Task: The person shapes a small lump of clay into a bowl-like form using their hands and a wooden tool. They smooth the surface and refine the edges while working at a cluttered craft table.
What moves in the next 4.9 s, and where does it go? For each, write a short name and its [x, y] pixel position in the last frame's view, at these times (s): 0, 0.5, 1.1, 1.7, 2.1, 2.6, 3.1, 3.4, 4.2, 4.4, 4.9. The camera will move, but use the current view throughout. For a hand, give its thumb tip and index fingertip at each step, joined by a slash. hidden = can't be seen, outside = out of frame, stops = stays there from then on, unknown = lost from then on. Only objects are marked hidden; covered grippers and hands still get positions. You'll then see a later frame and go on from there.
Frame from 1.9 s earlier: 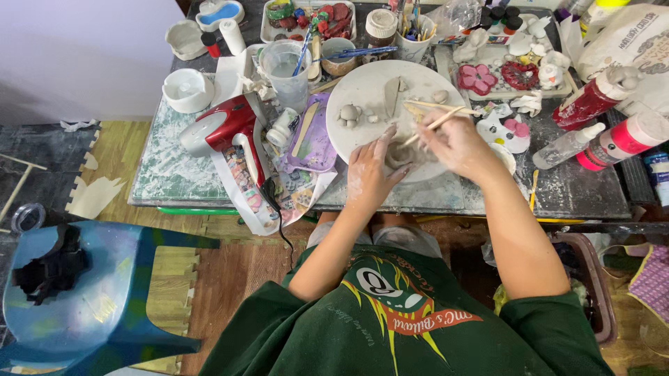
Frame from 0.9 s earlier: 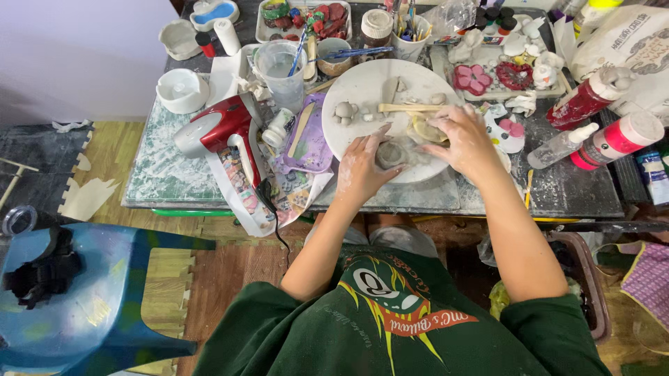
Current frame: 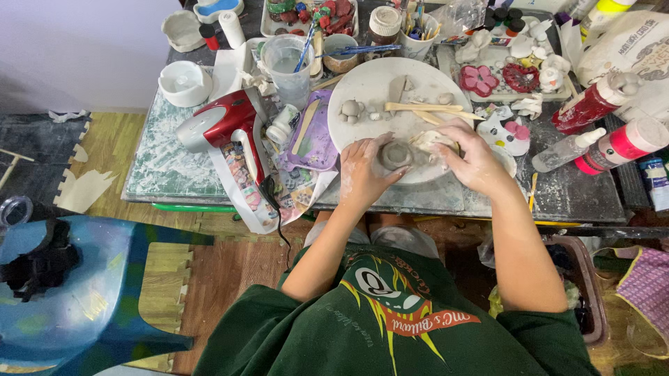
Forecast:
small gray clay bowl: [395, 155] [395, 157] [393, 159] [393, 160] [396, 159] [391, 156] [392, 156] [397, 159] [417, 156] [414, 159] [408, 159]
pale yellow sponge: [433, 142] [401, 145] [396, 153] [399, 159] [399, 154] [443, 105] [398, 152] [411, 146] [448, 142] [433, 150] [411, 154]
left hand: [405, 170]/[390, 136] [404, 173]/[384, 133] [405, 174]/[381, 131] [409, 171]/[383, 137] [410, 171]/[382, 134] [404, 169]/[384, 129] [398, 176]/[387, 127] [402, 181]/[389, 130] [422, 176]/[414, 135] [417, 182]/[409, 129] [414, 178]/[401, 122]
right hand: [435, 148]/[435, 133] [409, 147]/[405, 138] [406, 152]/[400, 147] [405, 159]/[399, 153] [410, 151]/[405, 147] [446, 108]/[443, 100] [402, 158]/[396, 151] [416, 148]/[415, 138] [448, 145]/[451, 136] [429, 154]/[432, 151] [412, 156]/[414, 150]

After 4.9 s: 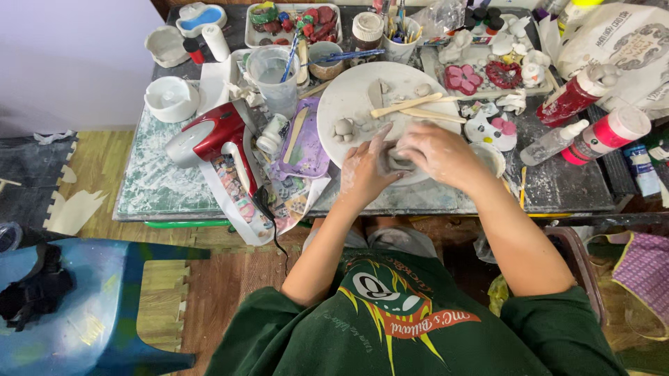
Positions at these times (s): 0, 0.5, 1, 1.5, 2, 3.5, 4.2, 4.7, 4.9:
pale yellow sponge: [400, 155] [399, 154] [443, 112] [423, 132] [423, 132] [428, 130] [420, 134] [413, 138] [404, 143]
left hand: [405, 178]/[389, 123] [396, 179]/[390, 123] [396, 182]/[391, 130] [407, 147]/[397, 125] [384, 145]/[388, 132] [376, 126]/[378, 116] [370, 126]/[370, 110] stops
right hand: [402, 156]/[403, 150] [405, 158]/[403, 149] [448, 118]/[449, 110] [438, 147]/[437, 137] [397, 178]/[427, 151] [429, 141]/[427, 118] [420, 142]/[413, 134] [420, 147]/[409, 137] [410, 152]/[403, 141]

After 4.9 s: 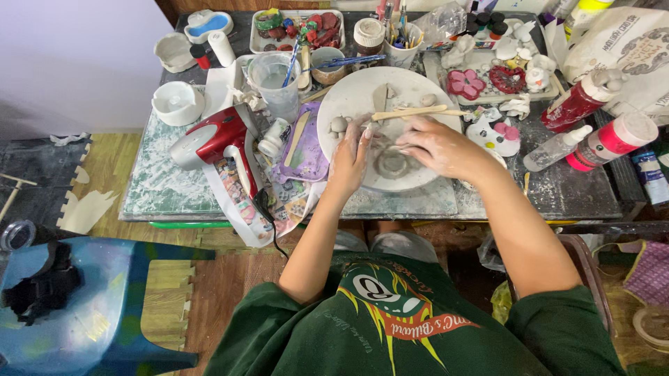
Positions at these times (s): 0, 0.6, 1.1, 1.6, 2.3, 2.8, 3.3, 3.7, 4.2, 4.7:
pale yellow sponge: [400, 146] [425, 170] [431, 175] [423, 165] [393, 161] [401, 163] [409, 165] [415, 167] [428, 165] [447, 138]
left hand: [369, 130]/[369, 117] [383, 141]/[381, 127] [379, 140]/[385, 129] [378, 143]/[390, 133] [391, 191]/[384, 115] [383, 168]/[362, 105] [347, 145]/[366, 108] [351, 145]/[373, 111] [350, 142]/[373, 112] [362, 138]/[376, 120]
right hand: [406, 155]/[400, 144] [426, 179]/[427, 171] [428, 183]/[434, 174] [444, 177]/[428, 165] [408, 178]/[405, 161] [389, 173]/[385, 167] [395, 170]/[391, 160] [437, 175]/[411, 167] [446, 176]/[426, 169] [454, 147]/[449, 133]

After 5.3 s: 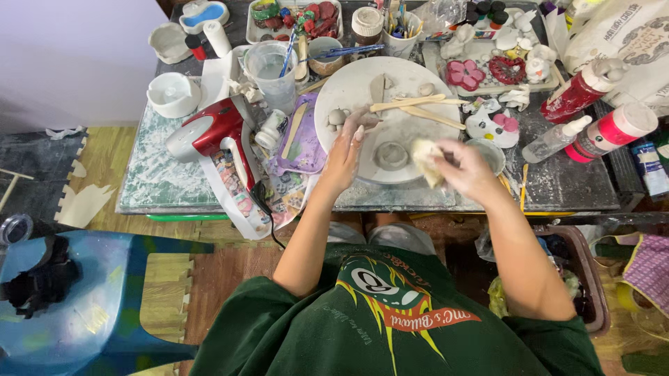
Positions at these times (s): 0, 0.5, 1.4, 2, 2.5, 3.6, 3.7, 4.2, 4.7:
small gray clay bowl: [391, 156] [391, 156] [392, 152] [399, 159] [392, 160] [407, 153] [408, 152] [400, 153] [402, 154]
pale yellow sponge: [428, 161] [439, 151] [437, 111] stops
left hand: [361, 128]/[367, 107] [368, 149]/[371, 118] [404, 171]/[379, 117] [398, 184]/[391, 108] [394, 151]/[385, 115] [404, 175]/[398, 126] [400, 175]/[399, 129] [404, 176]/[383, 119] [373, 164]/[371, 128]
right hand: [431, 161]/[425, 150] [438, 151]/[441, 143] [404, 182]/[425, 141] [390, 187]/[414, 136] [404, 166]/[405, 142] [398, 177]/[420, 130] [398, 174]/[419, 129] [392, 165]/[406, 128] [382, 171]/[402, 131]

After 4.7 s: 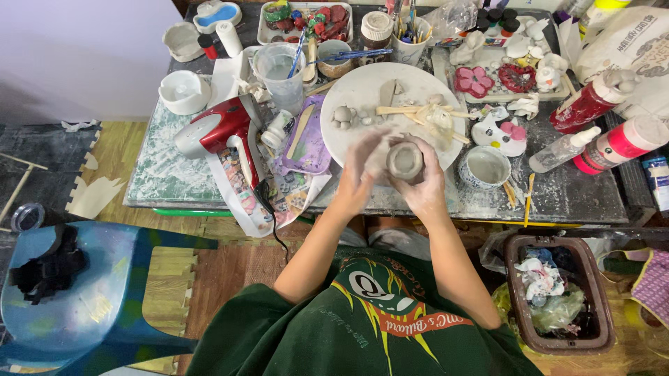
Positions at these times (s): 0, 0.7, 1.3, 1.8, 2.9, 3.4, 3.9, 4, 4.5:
small gray clay bowl: [405, 160] [394, 166] [395, 157] [398, 147] [389, 142] [386, 129] [384, 135] [385, 135] [387, 139]
pale yellow sponge: [438, 122] [438, 122] [438, 122] [438, 122] [443, 122] [435, 129] [424, 160] [423, 159] [404, 148]
left hand: [374, 169]/[374, 134] [380, 147]/[393, 144] [383, 135]/[407, 140] [383, 131]/[409, 134] [370, 126]/[398, 118] [368, 119]/[390, 106] [364, 125]/[388, 115] [363, 125]/[389, 116] [371, 128]/[393, 117]
right hand: [384, 176]/[405, 138] [381, 181]/[393, 143] [383, 179]/[405, 131] [387, 164]/[425, 118] [430, 139]/[456, 120] [425, 142]/[442, 113] [425, 157]/[435, 136] [421, 158]/[430, 135] [394, 151]/[411, 136]

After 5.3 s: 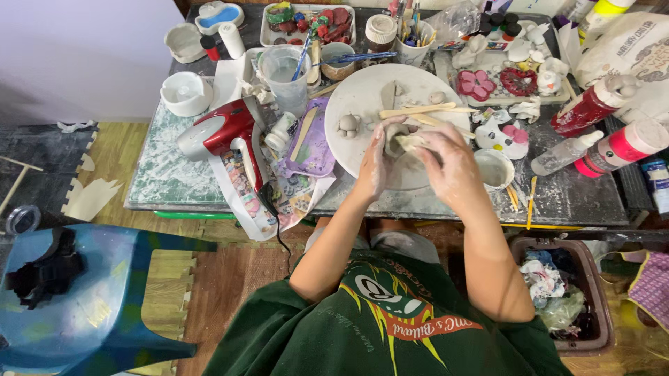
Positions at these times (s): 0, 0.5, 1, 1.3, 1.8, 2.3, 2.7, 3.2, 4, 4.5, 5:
small gray clay bowl: [396, 140] [396, 138] [396, 138] [398, 139] [394, 140] [390, 139] [394, 142] [391, 142] [405, 145] [403, 147] [403, 152]
pale yellow sponge: [412, 144] [405, 145] [405, 150] [403, 148] [416, 146] [443, 141] [397, 152] [442, 135] [437, 127] stops
left hand: [378, 130]/[402, 121] [383, 128]/[404, 116] [383, 127]/[406, 119] [386, 130]/[406, 121] [379, 129]/[401, 120] [373, 122]/[399, 117] [380, 124]/[402, 124] [379, 123]/[398, 120] [398, 140]/[409, 145] [398, 140]/[415, 134] [392, 134]/[414, 138]
right hand: [417, 150]/[418, 136] [415, 160]/[403, 145] [410, 159]/[405, 151] [410, 161]/[405, 152] [416, 152]/[417, 138] [445, 142]/[444, 133] [396, 159]/[396, 149] [436, 139]/[446, 127] [393, 161]/[423, 117] [395, 164]/[420, 121] [394, 170]/[423, 133]

